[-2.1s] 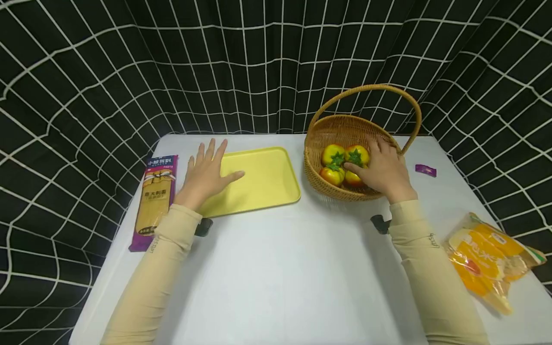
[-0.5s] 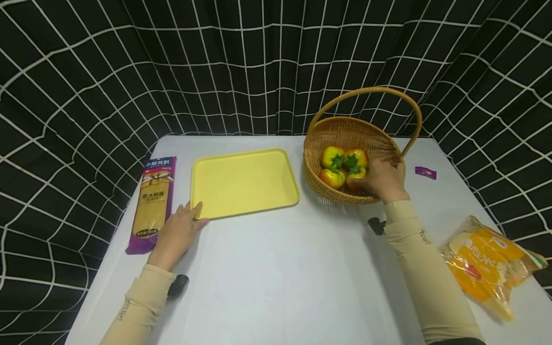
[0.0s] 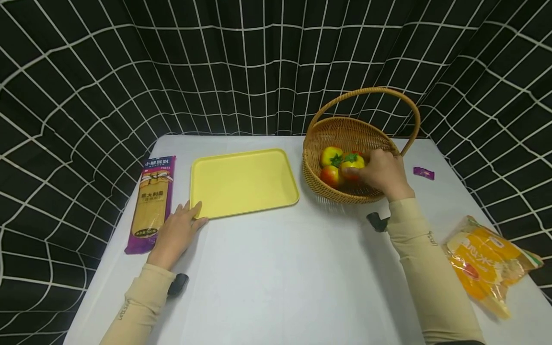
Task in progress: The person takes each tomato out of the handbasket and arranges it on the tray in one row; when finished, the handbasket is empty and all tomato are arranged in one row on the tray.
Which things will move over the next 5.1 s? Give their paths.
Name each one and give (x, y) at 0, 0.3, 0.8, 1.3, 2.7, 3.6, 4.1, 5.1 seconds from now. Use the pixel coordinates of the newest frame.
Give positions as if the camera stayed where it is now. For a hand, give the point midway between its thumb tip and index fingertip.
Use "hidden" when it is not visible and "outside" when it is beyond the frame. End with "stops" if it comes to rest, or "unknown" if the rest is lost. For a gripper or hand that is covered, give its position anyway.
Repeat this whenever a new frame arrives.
yellow-red tomato: (352, 167) (340, 153) (291, 143) (244, 157) (200, 181) stops
right hand: (358, 166) (344, 151) (298, 140) (247, 153) (214, 168) (306, 142) (353, 139) (356, 158)

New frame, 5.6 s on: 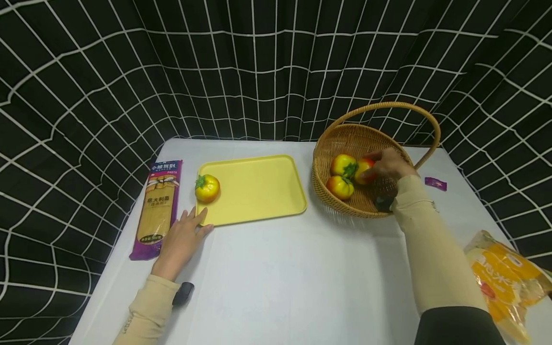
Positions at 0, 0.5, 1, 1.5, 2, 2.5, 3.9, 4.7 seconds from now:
yellow-red tomato: (366, 172) (360, 159) (339, 156) (304, 162) (253, 167) (235, 184) stops
right hand: (368, 166) (363, 153) (341, 151) (308, 158) (258, 163) (240, 179) (250, 168) (315, 158)

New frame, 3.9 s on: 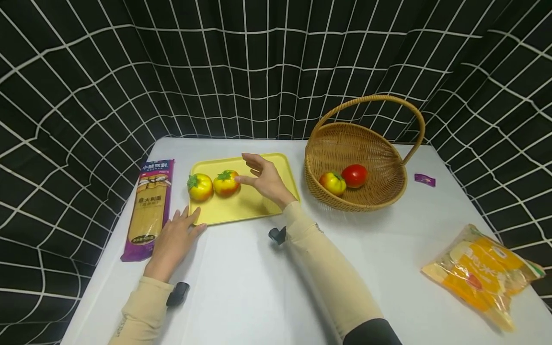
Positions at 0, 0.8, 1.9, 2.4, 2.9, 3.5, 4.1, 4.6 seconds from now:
red and yellow tomato: (354, 175) (354, 175) (354, 175) (354, 171) (354, 172) (354, 172) (356, 156) (343, 165)
right hand: (244, 167) (308, 155) (359, 148) (358, 159) (355, 165) (356, 166) (356, 150) (338, 161)

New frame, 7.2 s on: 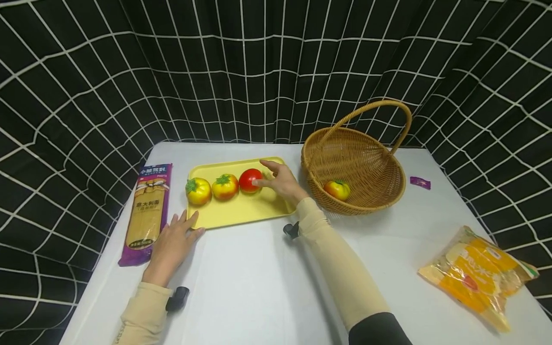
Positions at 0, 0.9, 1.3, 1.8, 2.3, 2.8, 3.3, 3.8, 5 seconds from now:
yellow-red tomato: (337, 190) (337, 190) (337, 190) (337, 190) (337, 190) (339, 193) (337, 190) (338, 174) (271, 160)
right hand: (261, 171) (321, 169) (348, 159) (348, 155) (341, 170) (340, 187) (339, 185) (342, 169) (273, 157)

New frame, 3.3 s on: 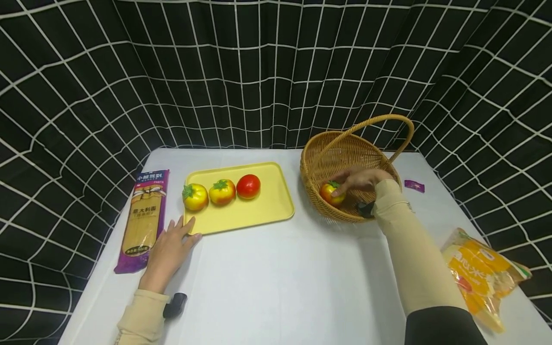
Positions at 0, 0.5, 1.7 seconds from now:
yellow-red tomato: (332, 194) (333, 177) (267, 165)
right hand: (334, 189) (337, 173) (268, 162)

